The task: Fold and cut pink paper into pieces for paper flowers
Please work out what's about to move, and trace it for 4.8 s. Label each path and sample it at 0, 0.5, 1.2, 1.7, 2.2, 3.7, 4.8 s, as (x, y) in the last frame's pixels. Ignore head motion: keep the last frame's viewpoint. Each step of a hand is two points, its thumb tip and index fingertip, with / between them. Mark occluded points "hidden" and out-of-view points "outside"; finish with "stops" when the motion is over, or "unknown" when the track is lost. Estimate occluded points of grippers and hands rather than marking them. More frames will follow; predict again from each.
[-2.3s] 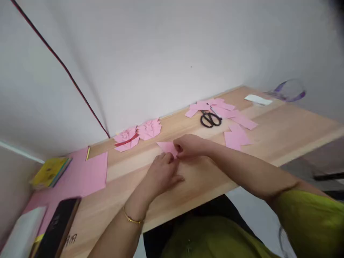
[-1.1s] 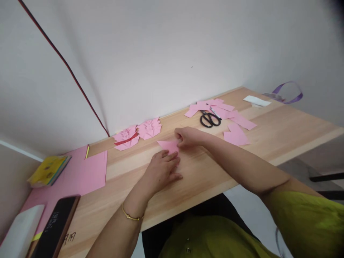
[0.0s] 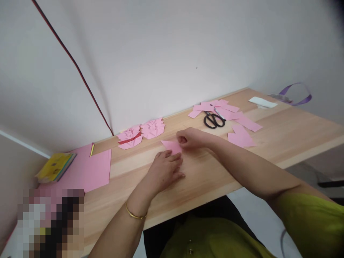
left hand: (185, 176)/(183, 164) (183, 173)/(180, 167) (180, 175)/(180, 173) unknown
right hand: (184, 145)/(183, 144) (183, 152)/(183, 149) (182, 155)/(183, 152) (180, 161)/(181, 159) (182, 154)/(183, 151) (183, 145)/(185, 144) (184, 150)/(183, 149)

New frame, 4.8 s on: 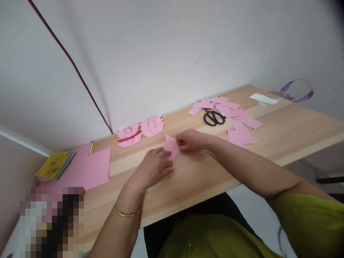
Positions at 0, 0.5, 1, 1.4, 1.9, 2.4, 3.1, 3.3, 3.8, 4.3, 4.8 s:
folded pink paper triangle: (171, 146) (171, 147) (170, 148) (167, 150) (166, 148) (166, 147) (167, 147) (166, 147) stops
black-handled scissors: (212, 116) (212, 116) (212, 116) (212, 116) (212, 116) (212, 116) (206, 115) (189, 122) (148, 150) (145, 147) (139, 141)
angular pink paper scrap: (196, 108) (196, 108) (196, 108) (196, 108) (193, 108) (196, 104) (208, 103) (208, 103) hidden hidden hidden
left hand: (173, 169)/(172, 169) (170, 170)/(170, 172) (170, 164)/(162, 171) (166, 159)/(159, 165) (164, 157)/(159, 162) (164, 156)/(161, 159) (163, 154)/(164, 148) (164, 151)/(164, 147) (158, 142)/(162, 147) (155, 141)/(157, 143) (154, 141)/(157, 145)
right hand: (183, 148)/(182, 147) (183, 148)/(182, 147) (202, 114)/(201, 112) (204, 115)/(206, 115) (191, 115)/(199, 105) (197, 103)/(197, 104) (207, 118)/(210, 117) (193, 123)/(195, 122) (182, 154)/(179, 148) (221, 120)/(223, 124) (171, 134)/(176, 140)

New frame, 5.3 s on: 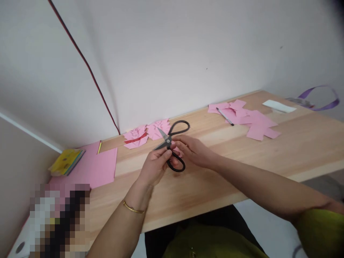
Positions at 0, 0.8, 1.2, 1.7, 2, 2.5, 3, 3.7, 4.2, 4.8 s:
folded pink paper triangle: (177, 153) (171, 152) (171, 153) (171, 152) (169, 155) (168, 156) (168, 158) (166, 160) stops
black-handled scissors: (171, 143) (196, 140) (191, 143) (185, 149) (182, 151) (179, 153) (178, 153) (178, 155) (177, 156) (177, 158)
left hand: (174, 153)/(177, 149) (170, 162)/(165, 152) (167, 158)/(164, 160) (164, 156)/(171, 147) (165, 158)/(173, 154) (166, 159)/(173, 155) (164, 160)/(172, 156) (161, 162)/(169, 156) stops
right hand: (176, 143)/(175, 151) (189, 141)/(196, 144) (189, 147)/(192, 145) (186, 152)/(187, 150) (185, 153)/(185, 151) (184, 154)/(183, 153) (182, 156)/(181, 155) (182, 157)/(181, 156) (180, 159)/(179, 158) (180, 161)/(179, 159)

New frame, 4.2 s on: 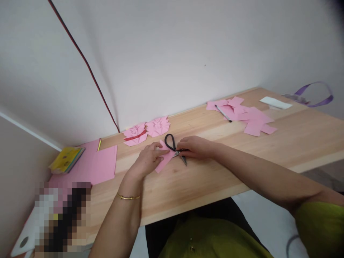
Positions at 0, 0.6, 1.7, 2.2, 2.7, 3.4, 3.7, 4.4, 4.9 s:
black-handled scissors: (177, 150) (177, 152) (175, 152) (174, 153) (173, 155) (173, 157) (172, 157) (172, 159) (171, 161)
left hand: (160, 158)/(169, 152) (160, 158)/(169, 152) (160, 160)/(168, 155) (160, 160)/(167, 155) (160, 160)/(167, 154) (161, 163)/(164, 157) (160, 162)/(163, 155) (159, 162)/(160, 156) (159, 162)/(158, 156)
right hand: (180, 154)/(179, 153) (180, 156)/(179, 155) (189, 156)/(182, 154) (189, 158)/(184, 159) (188, 161)/(183, 162) (187, 163)/(181, 164) (186, 162)/(176, 161) (186, 164)/(177, 164) (185, 166)/(175, 166)

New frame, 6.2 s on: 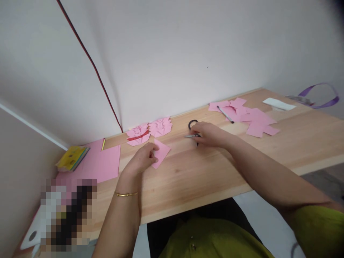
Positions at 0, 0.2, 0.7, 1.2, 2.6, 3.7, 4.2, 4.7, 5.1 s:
folded pink paper triangle: (161, 152) (161, 151) (168, 160) (168, 160) (168, 157) (170, 167) (170, 157) (163, 153) (165, 146)
black-handled scissors: (196, 134) (200, 134) (200, 134) (200, 134) (199, 136) (204, 119) stops
left hand: (155, 160)/(158, 151) (154, 159)/(159, 150) (168, 161)/(171, 155) (165, 153)/(170, 146) (166, 153)/(168, 143) (167, 162)/(163, 160) (164, 147)/(161, 140) (149, 137)/(147, 135) (162, 143)/(162, 147)
right hand: (194, 138)/(193, 137) (185, 145)/(180, 143) (176, 156)/(174, 154) (177, 153)/(174, 152) (212, 139)/(212, 137) (182, 148)/(178, 148) (176, 151)/(175, 151) (168, 150)/(172, 149) (171, 143)/(174, 143)

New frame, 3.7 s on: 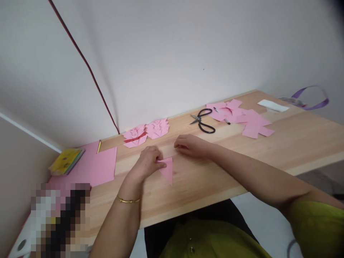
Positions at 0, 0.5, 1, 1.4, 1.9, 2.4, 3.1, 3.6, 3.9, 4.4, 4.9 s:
folded pink paper triangle: (167, 169) (167, 159) (161, 155) (162, 148) (162, 151) (162, 150) (164, 145) stops
left hand: (164, 165)/(160, 162) (161, 149)/(158, 141) (146, 139)/(144, 137) (159, 145)/(160, 149) (158, 143)/(162, 144) (161, 146)/(166, 147) (167, 150)/(166, 146) (164, 147)/(163, 145) stops
right hand: (180, 150)/(176, 150) (173, 153)/(173, 153) (166, 152)/(169, 151) (168, 145)/(172, 145) (171, 145)/(169, 146) (172, 144)/(169, 147) (168, 143)/(169, 146) (171, 140)/(168, 142) stops

